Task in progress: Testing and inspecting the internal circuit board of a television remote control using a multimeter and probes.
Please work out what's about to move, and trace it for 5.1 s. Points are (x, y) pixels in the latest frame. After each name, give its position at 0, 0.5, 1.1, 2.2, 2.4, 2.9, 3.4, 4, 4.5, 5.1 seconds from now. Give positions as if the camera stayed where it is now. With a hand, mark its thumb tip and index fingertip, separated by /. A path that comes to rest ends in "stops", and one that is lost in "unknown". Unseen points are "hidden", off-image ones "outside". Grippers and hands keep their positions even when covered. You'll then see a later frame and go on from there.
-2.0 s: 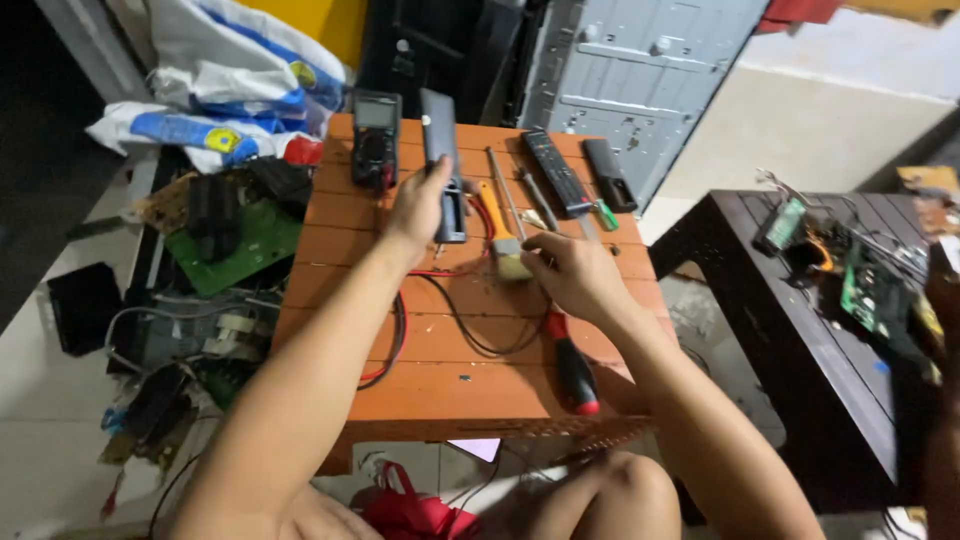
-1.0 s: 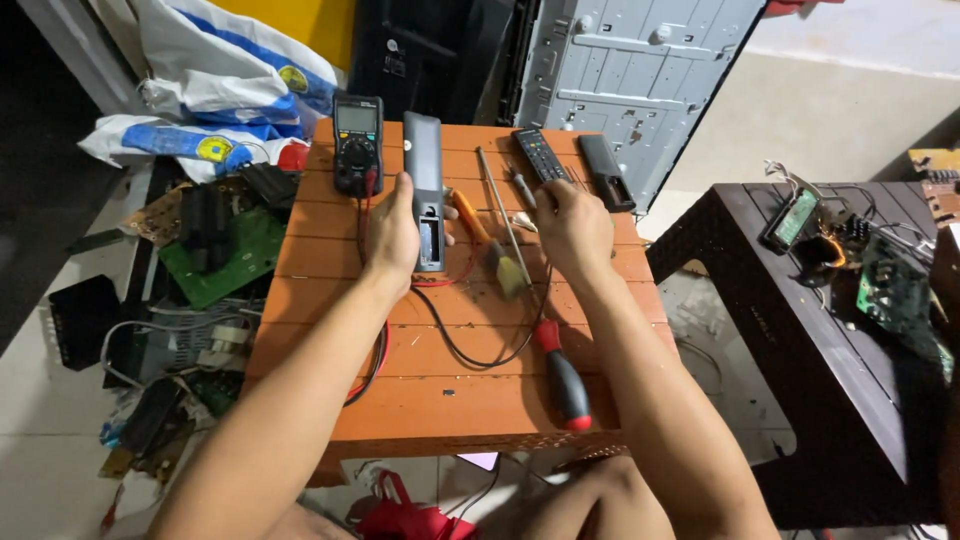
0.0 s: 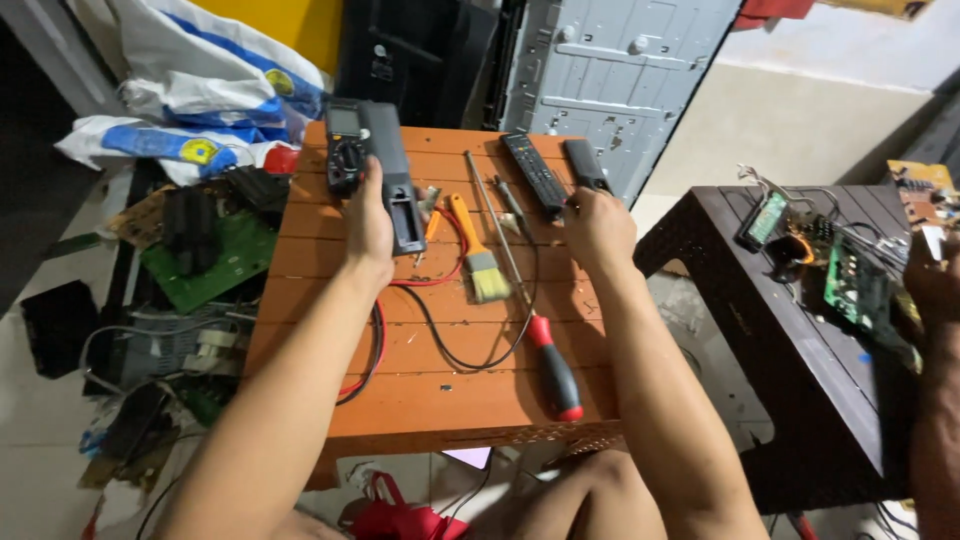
dark remote control body with green circuit board: (391, 175) (384, 169) (361, 165) (419, 176) (421, 175) (381, 168) (391, 174) (374, 204) (343, 186) (342, 194)
small green-handled screwdriver: (583, 213) (583, 213) (583, 213) (583, 213) (583, 213) (583, 213) (582, 217) (524, 209) (461, 234) (434, 251)
small orange screwdriver: (432, 226) hidden hidden hidden hidden (510, 244) (524, 221) stops
left hand: (370, 155)/(403, 169) (369, 157)/(400, 169) (342, 153)/(376, 162) (395, 159)/(438, 166) (396, 158)/(439, 166) (363, 154)/(389, 166) (369, 152)/(403, 167) (323, 175)/(377, 161) (289, 174)/(348, 154) (286, 174)/(340, 174)
right hand: (565, 213)/(570, 208) (448, 262)/(441, 252) (521, 210)/(532, 203) (461, 257)/(456, 248) (458, 256)/(451, 248) (515, 209)/(523, 208) (580, 219)/(599, 221) (531, 211)/(528, 203) (493, 251)/(467, 229) (459, 262)/(450, 252)

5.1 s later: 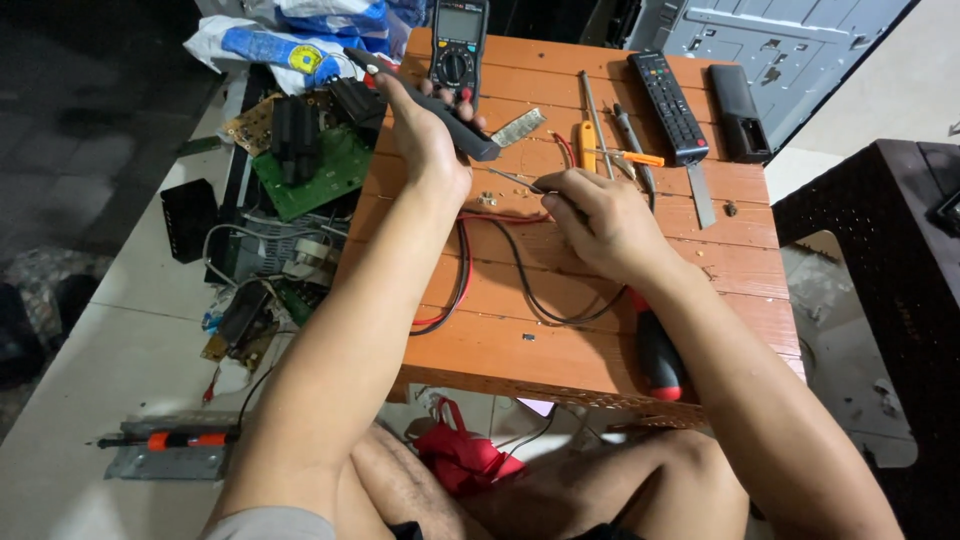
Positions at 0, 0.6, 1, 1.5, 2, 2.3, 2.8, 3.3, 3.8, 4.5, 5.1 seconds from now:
left hand: (373, 81)/(430, 86) (371, 90)/(428, 90) (370, 90)/(430, 92) (371, 90)/(427, 91) (369, 91)/(427, 95) (368, 91)/(426, 94) (369, 91)/(427, 95) (372, 90)/(431, 95) (369, 92)/(427, 96) (363, 94)/(412, 101) (364, 82)/(421, 92)

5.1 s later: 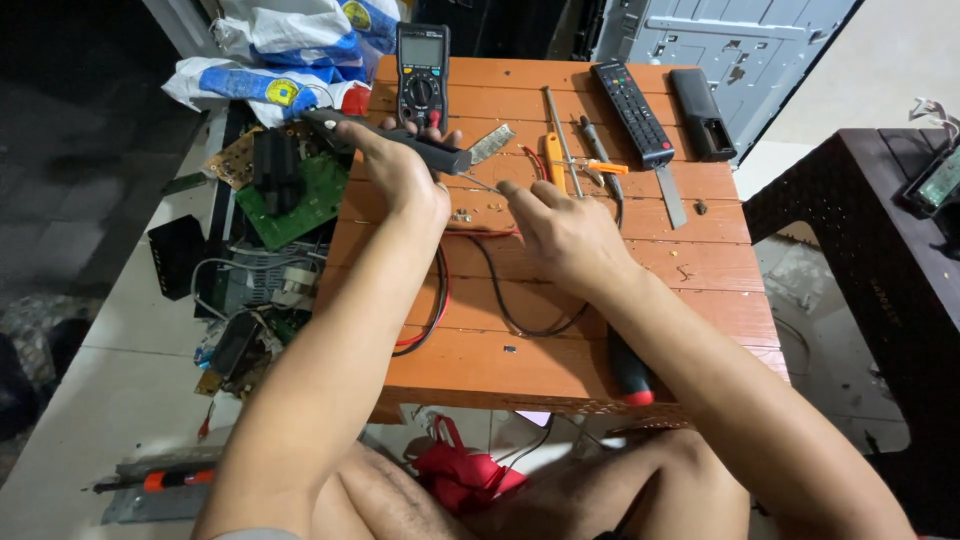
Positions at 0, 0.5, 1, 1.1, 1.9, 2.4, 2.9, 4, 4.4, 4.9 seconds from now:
dark remote control body with green circuit board: (396, 141) (395, 134) (408, 120) (408, 118) (415, 118) (432, 120) (452, 124) (496, 124) (514, 131) (519, 131)
small green-handled screwdriver: (489, 186) (492, 196) (499, 193) (500, 193) (507, 185) (509, 189) hidden (532, 154) (547, 147) (549, 147)
left hand: (333, 114)/(391, 118) (341, 100)/(393, 109) (368, 90)/(399, 97) (376, 88)/(402, 97) (391, 88)/(409, 103) (416, 91)/(424, 104) (443, 96)/(445, 110) (535, 176)/(510, 116) (553, 175)/(523, 113) (561, 175)/(517, 103)
right hand: (519, 209)/(503, 193) (511, 211)/(509, 211) (521, 209)/(513, 205) (522, 211)/(514, 204) (525, 202)/(519, 200) (523, 200)/(514, 200) (516, 199)/(515, 199) (549, 178)/(536, 163) (554, 172)/(550, 158) (554, 169)/(551, 154)

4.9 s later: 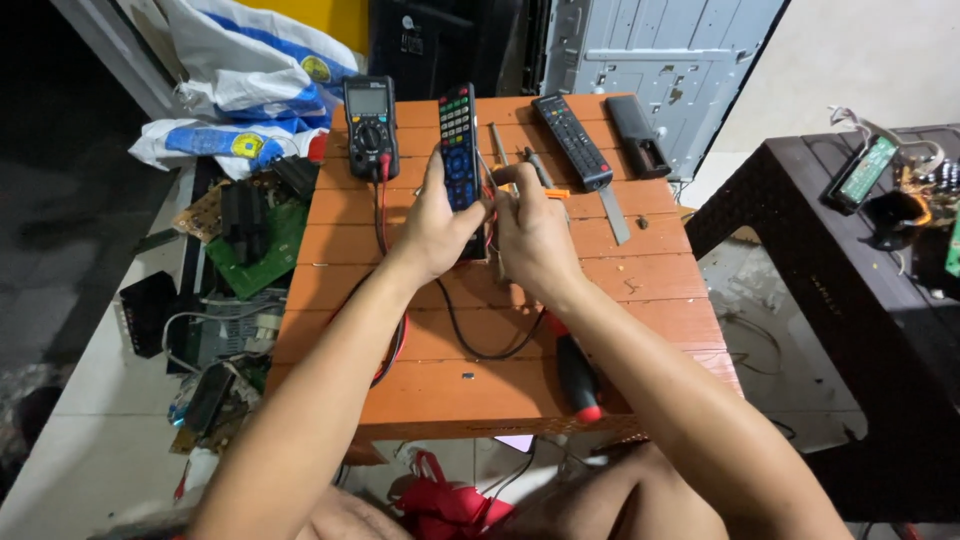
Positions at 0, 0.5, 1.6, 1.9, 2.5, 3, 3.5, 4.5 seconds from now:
dark remote control body with green circuit board: (462, 165) (467, 175) (490, 175) (490, 178) (495, 193) (511, 190) (560, 148) (475, 152)
remote front cover with colourful rubber keypad: hidden hidden hidden hidden (479, 172) (455, 182) (426, 180) (447, 201)
small green-handled screwdriver: (489, 177) (494, 166) (530, 164) (525, 159) (519, 167) (543, 153) (595, 117) (591, 121)
left hand: (504, 202)/(459, 139) (501, 209)/(456, 142) (504, 231)/(469, 146) (507, 231)/(474, 146) (512, 206)/(488, 145) (454, 190)/(462, 177) (417, 184)/(409, 155) (477, 181)/(469, 166)
right hand: (496, 197)/(492, 183) (505, 193)/(490, 158) (529, 180)/(518, 154) (537, 165)/(522, 145) (502, 184)/(503, 179) (531, 171)/(527, 177) (585, 132)/(576, 143) (575, 133)/(547, 138)

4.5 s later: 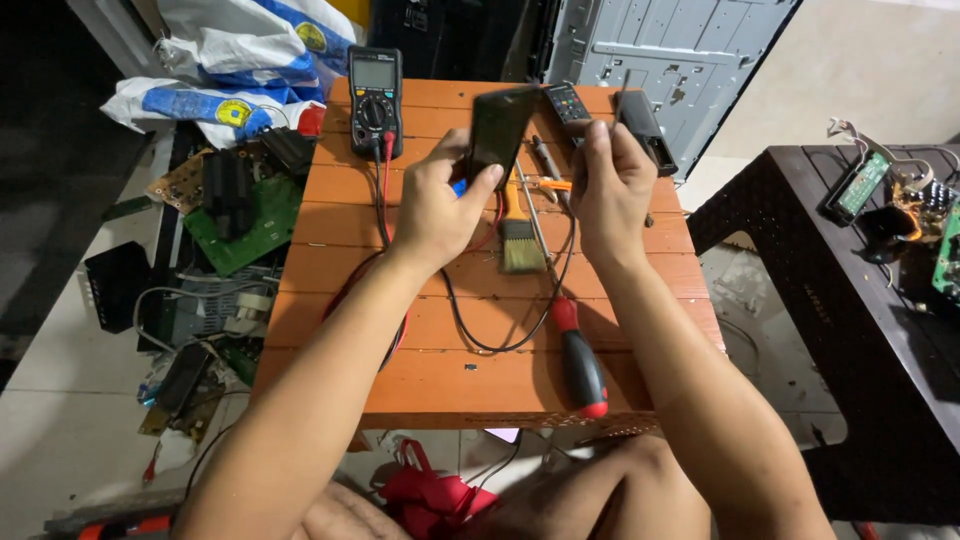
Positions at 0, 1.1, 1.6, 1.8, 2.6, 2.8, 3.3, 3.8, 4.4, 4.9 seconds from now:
dark remote control body with green circuit board: (497, 135) (488, 128) (487, 141) (476, 147) (417, 112) (409, 111) (420, 115) (418, 115) (391, 114) (396, 112)
small green-handled screwdriver: (618, 112) (534, 143) (548, 148) (562, 140) (509, 150) (508, 157) (523, 156) (520, 155) (475, 204) (472, 201)
left hand: (496, 166)/(490, 150) (491, 168)/(462, 138) (502, 155)/(491, 166) (466, 126)/(484, 154) (431, 124)/(443, 126) (422, 119)/(435, 119) (412, 115)/(449, 107) (424, 120)/(450, 109) (395, 119)/(419, 104) (405, 123)/(425, 111)
right hand: (601, 124)/(570, 127) (528, 157)/(522, 149) (524, 163)/(521, 160) (545, 150)/(534, 142) (523, 167)/(514, 157) (517, 178)/(514, 164) (538, 182)/(532, 165) (534, 169)/(526, 164) (489, 202)/(499, 208) (484, 198)/(492, 203)

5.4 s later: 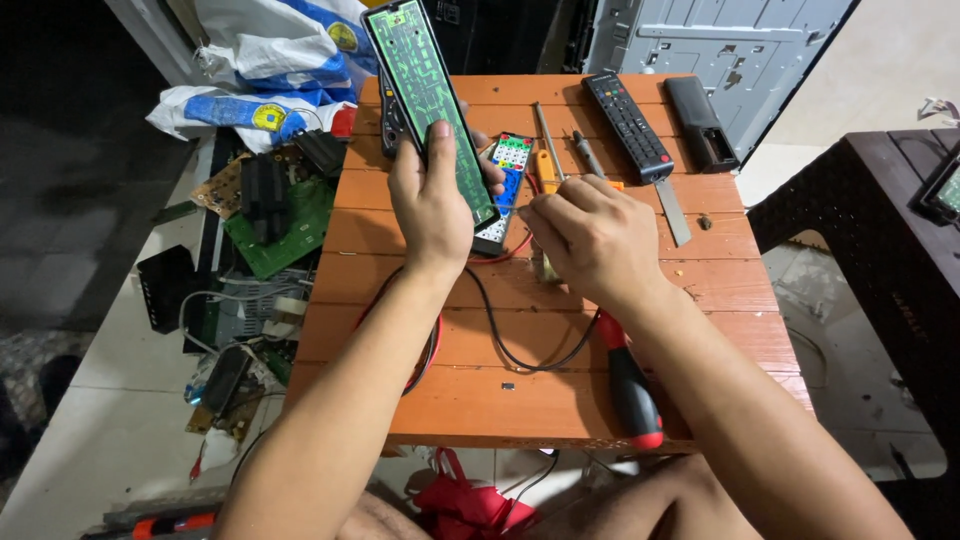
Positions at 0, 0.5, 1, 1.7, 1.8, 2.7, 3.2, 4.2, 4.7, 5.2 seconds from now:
dark remote control body with green circuit board: (430, 116) (432, 117) (433, 117) (414, 117) (413, 117) (403, 116) (405, 116) (414, 115) stops
small green-handled screwdriver: (513, 208) (513, 211) (510, 217) (504, 222) (503, 222) (503, 221) (503, 221) (491, 239) stops
left hand: (440, 123)/(462, 109) (440, 124)/(462, 114) (441, 121)/(462, 123) (424, 123)/(444, 115) (422, 123)/(442, 113) (411, 123)/(434, 109) (412, 123)/(435, 109) (418, 132)/(447, 94) (424, 133)/(453, 96) (429, 137)/(450, 98)
right hand: (531, 206)/(537, 211) (529, 209)/(535, 212) (527, 213)/(538, 219) (518, 226)/(526, 230) (519, 228)/(527, 232) (515, 222)/(528, 233) (517, 219)/(528, 232) (516, 244)/(510, 234) (512, 248)/(513, 242) (514, 250)/(519, 247)

